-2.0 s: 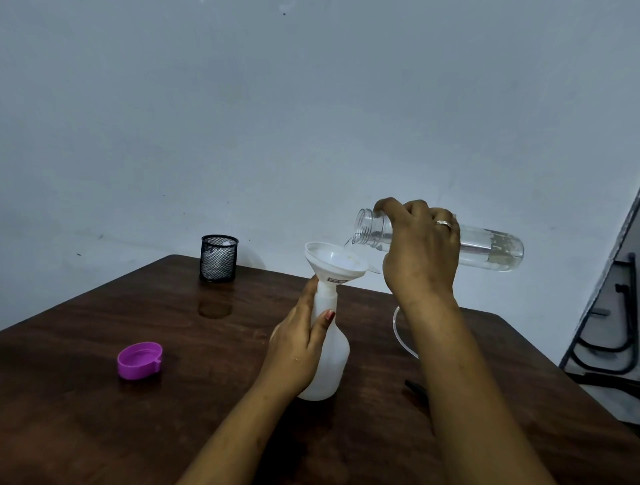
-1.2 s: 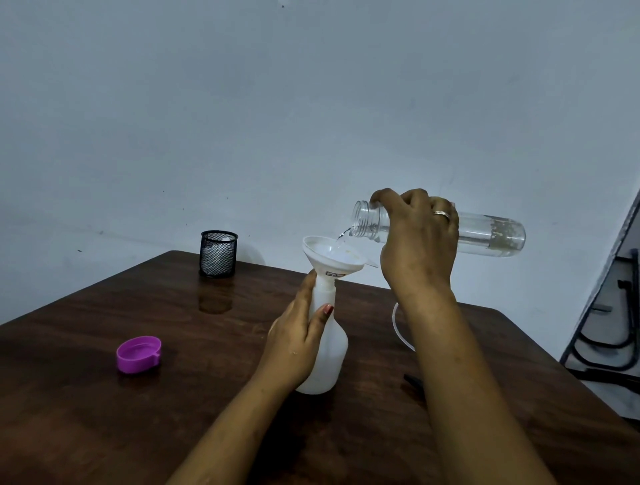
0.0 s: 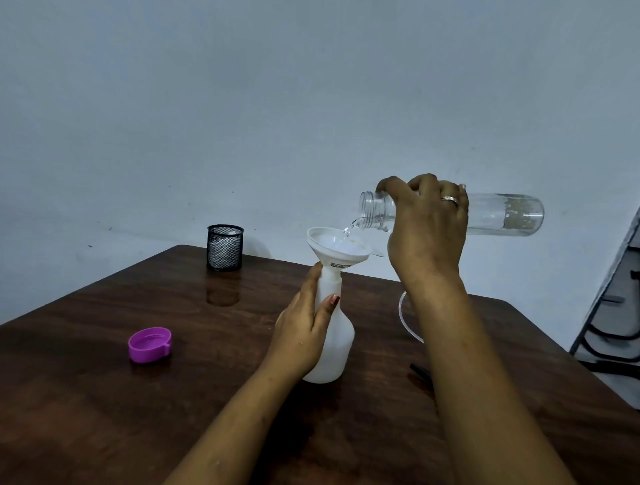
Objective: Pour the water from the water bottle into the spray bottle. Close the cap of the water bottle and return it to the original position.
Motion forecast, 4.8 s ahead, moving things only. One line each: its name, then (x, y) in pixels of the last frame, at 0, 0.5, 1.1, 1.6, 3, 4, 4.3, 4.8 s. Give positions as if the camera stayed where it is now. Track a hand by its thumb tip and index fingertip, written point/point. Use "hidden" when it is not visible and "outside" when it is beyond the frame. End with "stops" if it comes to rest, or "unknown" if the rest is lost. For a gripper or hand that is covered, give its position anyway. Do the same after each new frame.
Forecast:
clear water bottle: (452, 213) (454, 209) (453, 204) (439, 192) (420, 219) (219, 299) (221, 299) (225, 301)
purple bottle cap: (150, 344) (150, 344) (150, 344) (150, 344) (150, 344) (143, 346) (121, 283) (174, 183)
left hand: (333, 290)/(320, 256) (333, 291)/(319, 256) (334, 291)/(319, 256) (334, 291)/(321, 256) (334, 293)/(320, 256) (161, 357)/(157, 318) (157, 285)/(145, 256) (204, 194)/(189, 176)
right hand: (418, 217)/(387, 184) (418, 215)/(386, 187) (409, 209)/(379, 187) (392, 210)/(370, 191) (392, 228)/(350, 192) (188, 287)/(218, 240) (195, 294)/(226, 258) (192, 307)/(231, 266)

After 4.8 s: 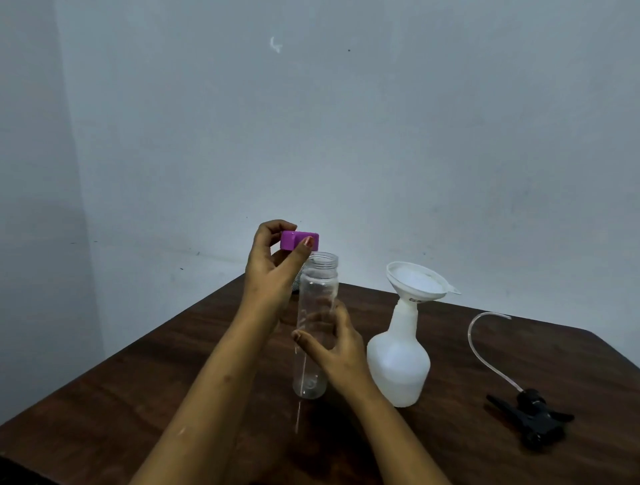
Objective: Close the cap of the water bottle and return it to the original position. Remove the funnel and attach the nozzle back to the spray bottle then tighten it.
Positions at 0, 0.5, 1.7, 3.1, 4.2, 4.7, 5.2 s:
clear water bottle: (316, 326) (317, 329) (316, 331) (342, 258) (351, 261) stops
purple bottle cap: (299, 241) (325, 262) (321, 267) (349, 226) (355, 224) stops
left hand: (309, 242)/(297, 228) (345, 255)/(322, 248) (307, 251)/(318, 259) (275, 287)/(283, 276) (283, 274)/(285, 262) (372, 314)/(366, 294) (422, 338)/(396, 307)
right hand: (292, 331)/(318, 295) (293, 330)/(319, 292) (294, 335)/(316, 297) (329, 263)/(351, 256) (306, 268)/(334, 242) (413, 203)/(409, 199) (401, 293)/(421, 258)

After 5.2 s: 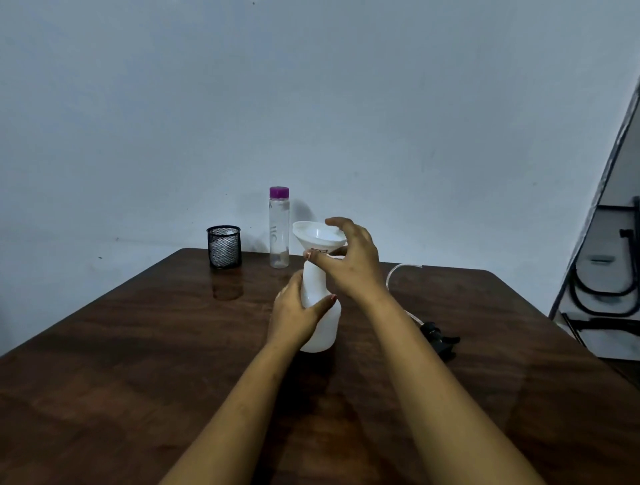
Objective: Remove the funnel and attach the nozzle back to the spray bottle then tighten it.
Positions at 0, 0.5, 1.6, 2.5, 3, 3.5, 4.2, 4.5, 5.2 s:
white plastic funnel: (319, 236) (316, 229) (353, 227) (314, 262) stops
white translucent spray bottle: (318, 310) (313, 303) (295, 291) (290, 281) (293, 282) (293, 295) (281, 298) stops
black spray nozzle with tube: (440, 341) (440, 341) (440, 341) (440, 341) (440, 341) (371, 331) (303, 201) (255, 80) (280, 7)
left hand: (332, 291)/(311, 267) (326, 291)/(309, 258) (308, 281)/(282, 263) (297, 273)/(281, 257) (311, 291)/(280, 260) (301, 306)/(281, 265) (321, 223)/(304, 166) (257, 74)/(252, 69) (288, 1)/(287, 3)
right hand: (306, 251)/(325, 217) (307, 247)/(328, 213) (363, 235)/(363, 237) (323, 256)/(320, 248) (375, 267)/(373, 266) (370, 285)/(351, 290) (311, 204)/(297, 193) (310, 206)/(300, 197) (275, 213)/(270, 220)

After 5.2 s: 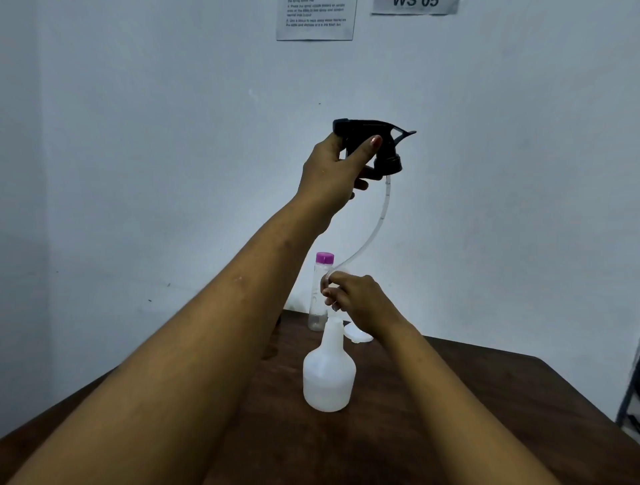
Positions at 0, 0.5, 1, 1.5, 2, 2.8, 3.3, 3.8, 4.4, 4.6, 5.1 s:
black spray nozzle with tube: (372, 143) (345, 184) (332, 208) (300, 208) (317, 247) (332, 300) (328, 298) (324, 297) (330, 303) stops
left hand: (376, 135)/(372, 133) (349, 176)/(349, 176) (335, 201)/(337, 200) (299, 203)/(301, 205) (318, 242)/(316, 244) (337, 338)/(329, 319) (335, 352)/(329, 330) stops
right hand: (332, 287)/(326, 293) (330, 306)/(331, 304) (328, 322)/(327, 311) (324, 324)/(324, 301) (332, 297)/(341, 280) (335, 312)/(335, 292) (338, 311)/(349, 284) (329, 318)/(356, 288) (329, 322)/(344, 298) (321, 321)/(348, 301) (330, 318)/(329, 311)

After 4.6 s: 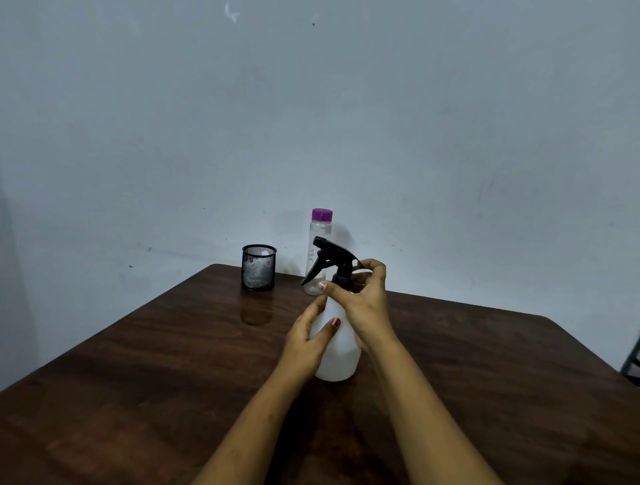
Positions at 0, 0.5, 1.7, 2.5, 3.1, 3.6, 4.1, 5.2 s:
black spray nozzle with tube: (334, 259) (335, 260) (339, 260) (329, 260) (333, 264) (328, 265) (332, 272) (328, 264)
left hand: (337, 317)/(326, 291) (338, 317)/(330, 291) (343, 319)/(337, 294) (350, 331)/(330, 309) stops
right hand: (322, 284)/(352, 261) (332, 281)/(330, 273) (329, 285)/(338, 274) (327, 282)/(345, 267) (327, 285)/(334, 270) (322, 286)/(330, 271) (330, 288)/(331, 271) (331, 286)/(320, 279)

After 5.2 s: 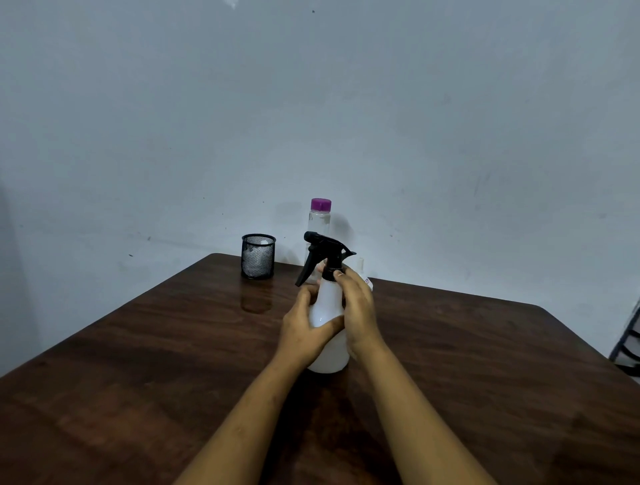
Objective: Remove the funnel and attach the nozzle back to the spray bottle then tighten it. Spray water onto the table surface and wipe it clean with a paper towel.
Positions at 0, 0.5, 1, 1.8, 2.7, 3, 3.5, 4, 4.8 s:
white translucent spray bottle: (328, 329) (327, 329) (327, 330) (329, 329) (476, 410) outside outside outside outside
black spray nozzle with tube: (327, 251) (325, 252) (326, 253) (327, 248) (483, 286) (636, 354) (592, 387) (582, 383) (571, 382)
left hand: (350, 316)/(331, 292) (350, 317)/(330, 293) (349, 317)/(331, 294) (350, 317)/(332, 296) (504, 413)/(438, 295) (468, 424)/(449, 367) (417, 403)/(409, 386) (420, 405)/(410, 384) (418, 408)/(407, 386)
right hand: (330, 272)/(319, 266) (329, 271)/(318, 263) (331, 270)/(320, 266) (325, 272)/(321, 272) (455, 286)/(442, 291) (628, 329)/(566, 365) (550, 358)/(546, 392) (544, 352)/(527, 374) (533, 357)/(520, 373)

